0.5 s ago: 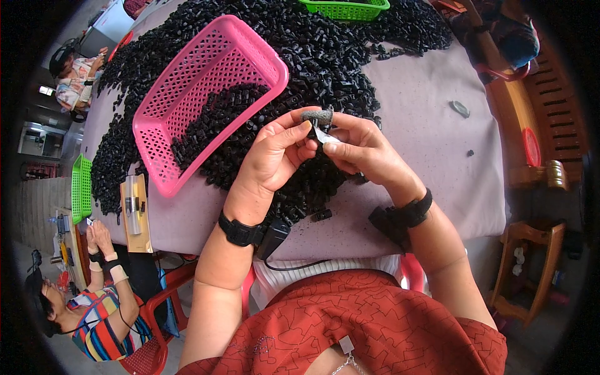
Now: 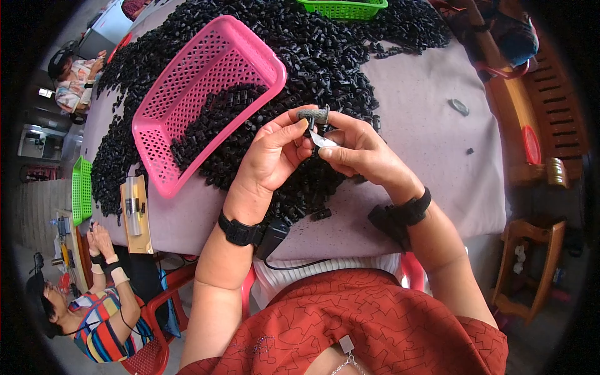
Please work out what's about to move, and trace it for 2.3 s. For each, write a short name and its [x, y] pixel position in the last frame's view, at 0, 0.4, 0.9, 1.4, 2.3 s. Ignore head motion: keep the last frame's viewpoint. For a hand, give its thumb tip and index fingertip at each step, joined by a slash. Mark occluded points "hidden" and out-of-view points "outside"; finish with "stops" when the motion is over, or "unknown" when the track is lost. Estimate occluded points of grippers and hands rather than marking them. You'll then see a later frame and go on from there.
small trimming knife: [322, 142] [323, 141] [325, 131] [322, 143] [333, 125]
small black plastic part: [309, 128] [309, 129] [311, 133] [310, 130] [290, 106]
left hand: [300, 120]/[314, 107] [302, 121]/[317, 110] [304, 126]/[322, 114] [303, 123]/[317, 109] [284, 111]/[280, 92]
right hand: [322, 148]/[306, 118] [324, 144]/[304, 121] [326, 137]/[309, 128] [323, 148]/[306, 129] [330, 126]/[314, 114]

